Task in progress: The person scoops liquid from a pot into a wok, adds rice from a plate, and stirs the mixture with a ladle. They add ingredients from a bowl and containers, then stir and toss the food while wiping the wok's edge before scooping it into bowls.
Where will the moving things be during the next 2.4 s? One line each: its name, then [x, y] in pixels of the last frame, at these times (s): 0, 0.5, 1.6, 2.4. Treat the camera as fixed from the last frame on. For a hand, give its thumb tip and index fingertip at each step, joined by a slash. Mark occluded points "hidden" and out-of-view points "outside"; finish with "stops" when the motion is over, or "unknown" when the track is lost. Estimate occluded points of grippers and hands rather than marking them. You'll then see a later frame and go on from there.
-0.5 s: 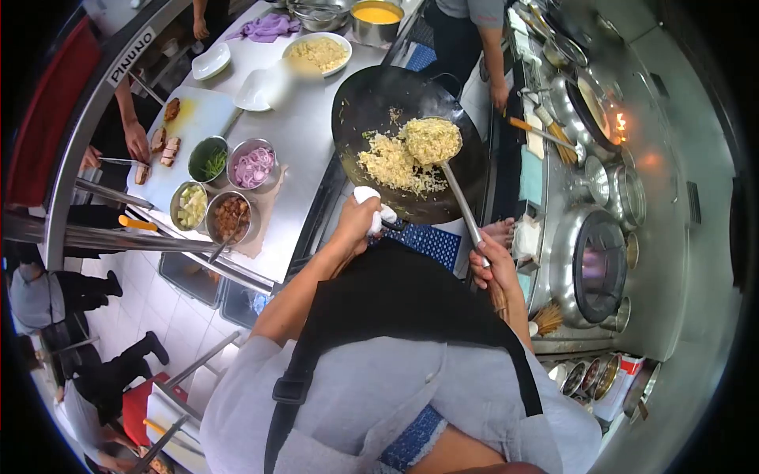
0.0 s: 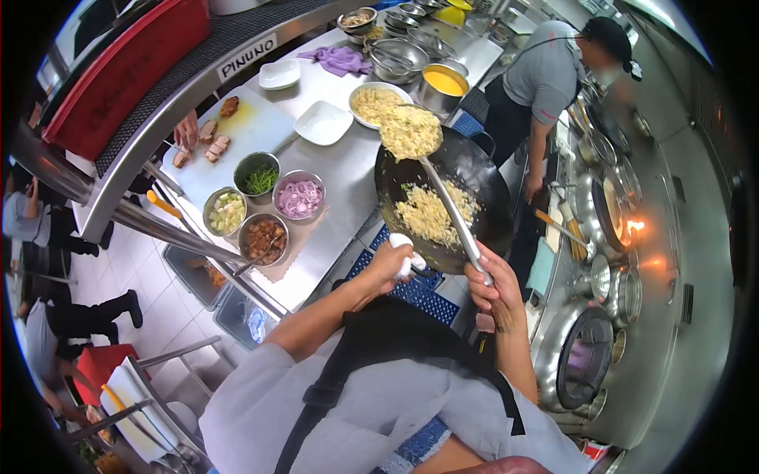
black wok: [444, 199] [453, 240] [445, 250] [476, 208]
long metal ladle: [441, 192] [366, 156] [406, 150] [497, 278]
white cloth: [404, 254] [405, 287] [404, 303] [429, 286]
left hand: [412, 253]/[414, 248] [412, 286]/[414, 285] [410, 302]/[411, 296] [436, 285]/[438, 272]
right hand: [484, 255]/[467, 236] [385, 195]/[382, 171] [415, 202]/[419, 165] [496, 319]/[506, 295]

